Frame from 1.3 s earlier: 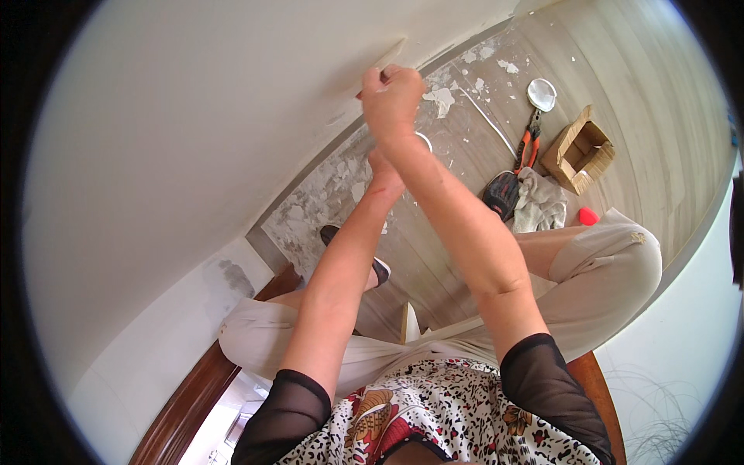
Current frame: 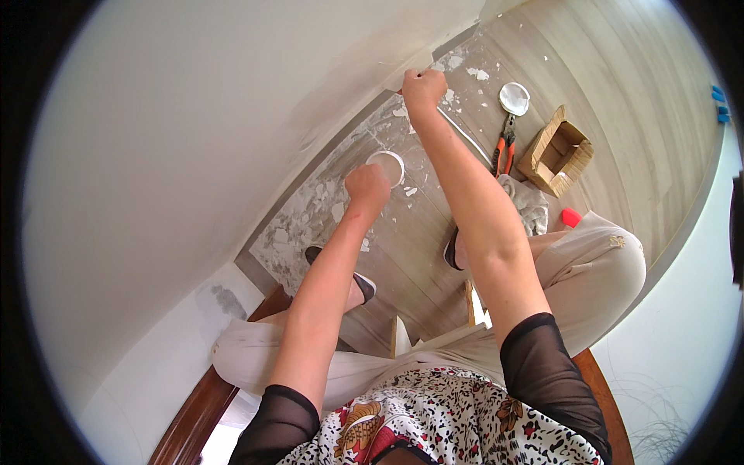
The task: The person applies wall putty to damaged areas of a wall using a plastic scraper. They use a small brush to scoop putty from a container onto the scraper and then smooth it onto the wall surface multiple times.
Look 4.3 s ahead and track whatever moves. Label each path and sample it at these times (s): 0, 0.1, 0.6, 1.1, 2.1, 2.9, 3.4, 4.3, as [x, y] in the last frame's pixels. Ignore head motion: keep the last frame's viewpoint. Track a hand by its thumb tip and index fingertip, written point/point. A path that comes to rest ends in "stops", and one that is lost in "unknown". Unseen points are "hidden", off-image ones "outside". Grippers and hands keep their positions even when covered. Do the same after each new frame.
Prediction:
white plastic scraper: [409, 69] [418, 58] [403, 30] [388, 38] [352, 60] [403, 63] [308, 80] [453, 119]
left hand: [384, 169]/[377, 174] [384, 169]/[381, 174] [400, 170]/[394, 173] [376, 171]/[367, 169] [383, 169]/[371, 171] [383, 168]/[373, 177] [385, 166]/[371, 173] [368, 161]/[360, 160]
right hand: [413, 68]/[414, 79] [415, 61]/[416, 71] [385, 37]/[386, 52] [406, 85]/[403, 97] [359, 102]/[370, 79] [382, 69]/[383, 81] [288, 116]/[308, 93] [454, 140]/[453, 154]

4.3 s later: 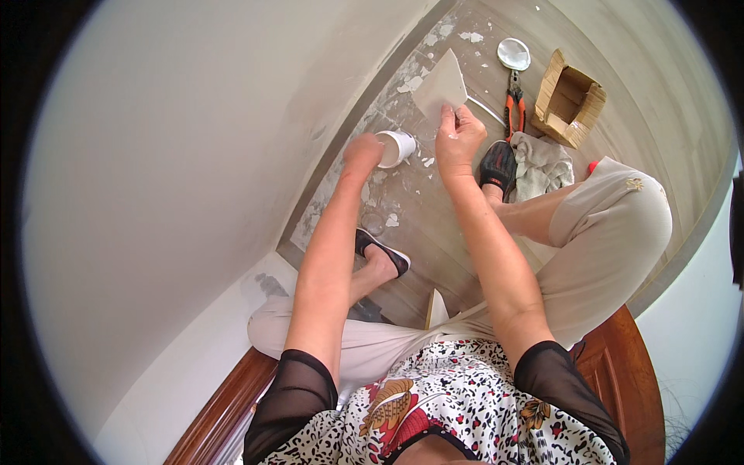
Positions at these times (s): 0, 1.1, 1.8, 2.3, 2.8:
white plastic scraper: [441, 85] [420, 138] [418, 121] [431, 23] [415, 10]
small putty brush: hidden [375, 151] [376, 172] [390, 168] [388, 168]
left hand: [381, 142]/[375, 142] [367, 167]/[366, 174] [374, 183]/[370, 180] [386, 176]/[382, 184] [384, 179]/[379, 188]
right hand: [447, 105]/[449, 119] [433, 136]/[435, 144] [433, 122]/[429, 125] [432, 32]/[427, 44] [417, 18]/[417, 26]

